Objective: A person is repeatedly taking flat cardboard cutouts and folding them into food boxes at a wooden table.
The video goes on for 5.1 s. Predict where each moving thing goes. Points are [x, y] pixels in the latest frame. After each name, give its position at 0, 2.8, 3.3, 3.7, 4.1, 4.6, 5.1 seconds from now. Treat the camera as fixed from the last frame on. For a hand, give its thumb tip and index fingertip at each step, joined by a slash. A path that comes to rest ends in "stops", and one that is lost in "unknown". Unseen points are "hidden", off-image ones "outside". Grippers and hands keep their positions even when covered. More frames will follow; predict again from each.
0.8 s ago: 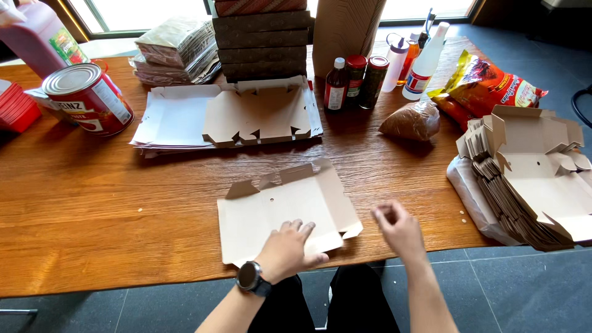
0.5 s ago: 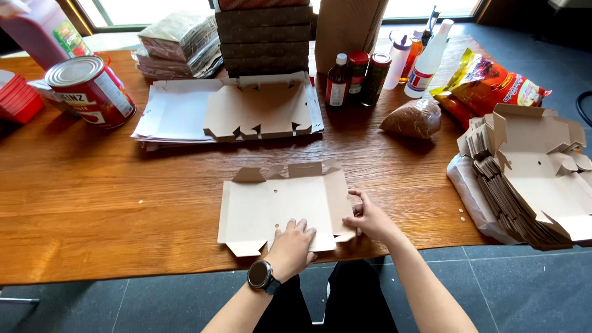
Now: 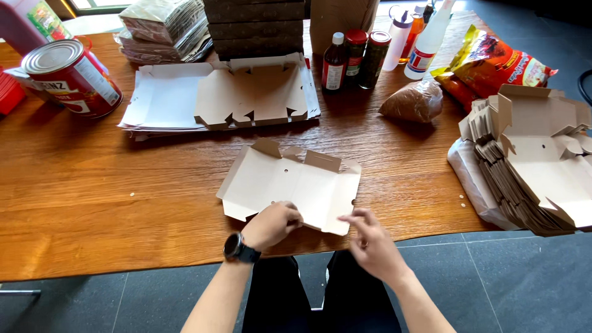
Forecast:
brown cardboard food box cutout: [291, 189] [294, 170] [287, 176] stops
left hand: [297, 225]/[301, 227] [271, 257]/[266, 258] [305, 214]/[306, 212] [308, 197]/[308, 199] [309, 195]/[311, 197] [314, 200]/[317, 203] [318, 199]/[319, 200]
right hand: [351, 242]/[337, 222] [371, 258]/[373, 260] [336, 215]/[334, 211] [331, 202]/[329, 198] [326, 191]/[325, 188] [331, 192]/[330, 190] [329, 196]/[328, 194]

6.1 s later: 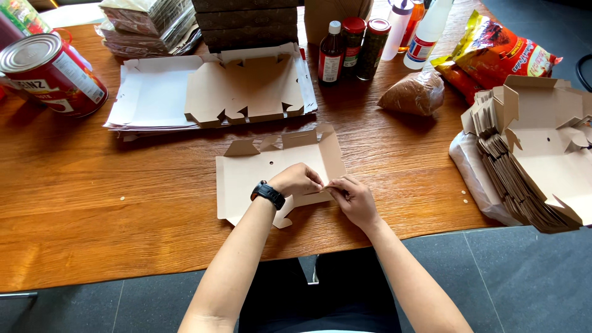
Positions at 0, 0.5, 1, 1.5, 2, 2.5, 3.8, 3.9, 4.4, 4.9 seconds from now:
brown cardboard food box cutout: [280, 173] [274, 177] [267, 180] [265, 179] [266, 178] [269, 175] stops
left hand: [318, 189]/[321, 189] [306, 202]/[314, 187] [306, 194]/[309, 185] [309, 191]/[311, 191] [310, 190]/[311, 188] [311, 190]/[314, 187] [312, 193]/[315, 193] [312, 193]/[315, 193] [314, 190]/[319, 189] [309, 201]/[315, 189]
right hand: [328, 189]/[328, 187] [323, 195]/[321, 192] [320, 197]/[318, 194] [318, 193]/[313, 190] [318, 193]/[315, 190] [319, 193]/[316, 190] [320, 195]/[322, 192] stops

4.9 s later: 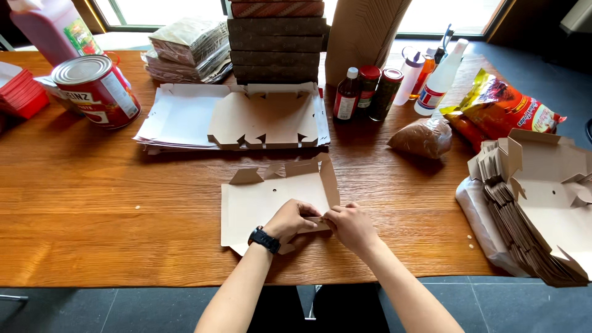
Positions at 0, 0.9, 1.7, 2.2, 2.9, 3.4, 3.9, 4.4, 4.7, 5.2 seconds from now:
brown cardboard food box cutout: [281, 202] [280, 203] [273, 228] [295, 244] [295, 246] [295, 239] [302, 254] [311, 259] [311, 255] [309, 240]
left hand: [317, 229]/[323, 218] [321, 223]/[322, 223] [318, 207]/[317, 212] [326, 222]/[324, 223] [328, 224]/[328, 222] [328, 222]/[330, 218] [332, 227]/[333, 222] [340, 229]/[341, 227] [341, 228]/[338, 225] [337, 218]/[329, 223]
right hand: [327, 222]/[328, 222] [329, 223]/[330, 221] [312, 250]/[316, 254] [337, 230]/[337, 231] [331, 226]/[329, 225] [332, 219]/[330, 221] [336, 226]/[340, 228] [346, 225]/[355, 229] [344, 223]/[351, 227] [358, 202]/[351, 199]

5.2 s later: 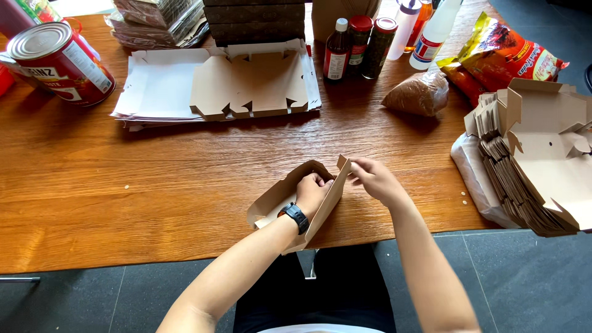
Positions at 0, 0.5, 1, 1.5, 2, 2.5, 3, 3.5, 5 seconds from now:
brown cardboard food box cutout: [303, 206] [312, 198] [317, 173] [313, 168] [306, 168] [296, 169] [291, 179] [289, 179] [288, 191]
left hand: [332, 182]/[324, 187] [281, 185]/[302, 186] [302, 218]/[306, 207] [316, 208]/[314, 201] [312, 197]/[309, 199] [308, 191]/[307, 194] [311, 192]/[313, 191] [316, 190]/[317, 187] [336, 191]/[321, 199]
right hand: [351, 165]/[345, 162] [330, 222]/[320, 217] [362, 177]/[346, 167] [328, 211]/[336, 216] [343, 183]/[340, 185] [326, 192]/[326, 197] [323, 187]/[320, 194] [323, 183]/[320, 193] [333, 201]/[345, 203]

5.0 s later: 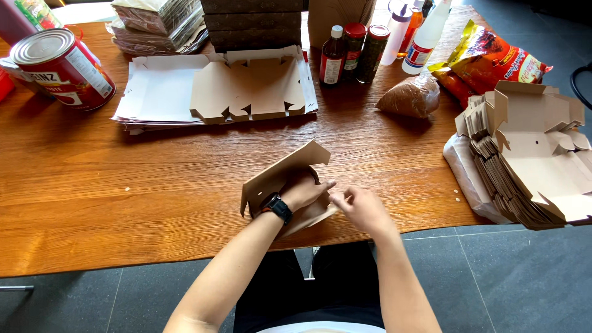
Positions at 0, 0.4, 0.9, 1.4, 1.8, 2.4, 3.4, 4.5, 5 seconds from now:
brown cardboard food box cutout: [287, 191] [286, 193] [281, 195] [282, 192] [285, 190] [288, 193] [285, 185] [293, 193] [294, 205]
left hand: [334, 191]/[319, 199] [317, 194]/[313, 196] [317, 194]/[314, 193] [315, 193]/[313, 188] [319, 194]/[316, 185] [281, 213]/[295, 211] [250, 171]/[252, 170] [256, 167]/[268, 157] [265, 169]/[268, 161]
right hand: [331, 200]/[343, 202] [332, 194]/[331, 198] [324, 192]/[323, 197] [323, 189]/[329, 195] [319, 189]/[322, 191] [324, 180]/[327, 183] [324, 167]/[322, 142] [331, 165]/[325, 161] [328, 165]/[324, 158]

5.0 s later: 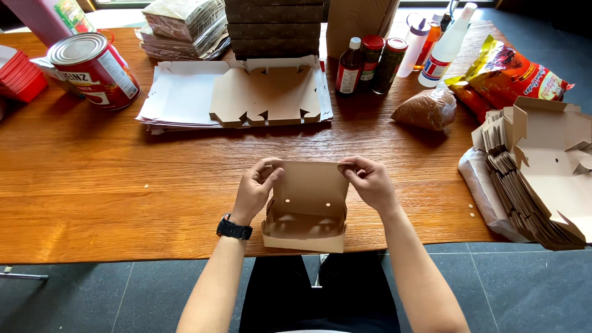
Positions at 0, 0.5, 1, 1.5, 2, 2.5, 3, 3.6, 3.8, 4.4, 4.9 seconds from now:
brown cardboard food box cutout: [306, 209] [313, 215] [331, 189] [368, 108] [366, 92] stops
brown cardboard food box cutout: [561, 171] [561, 171] [561, 171] [561, 171] [561, 171] [561, 171] [549, 169] [591, 154] [488, 138] [292, 186] [297, 187]
left hand: [280, 172]/[283, 164] [277, 179]/[284, 179] [299, 160]/[305, 156] [311, 201]/[314, 184] [316, 211]/[315, 191] [333, 239]/[336, 229] [496, 199]/[488, 200] [515, 159]/[503, 160] [421, 140]/[409, 153] [264, 198]/[256, 174] [343, 193]/[331, 203]
right hand: [341, 171]/[338, 164] [350, 179]/[342, 179] [338, 223]/[334, 215] [371, 137]/[368, 135] [362, 130]/[364, 113] outside outside outside [571, 187]/[563, 185] [333, 202]/[334, 196] [346, 199]/[336, 196]

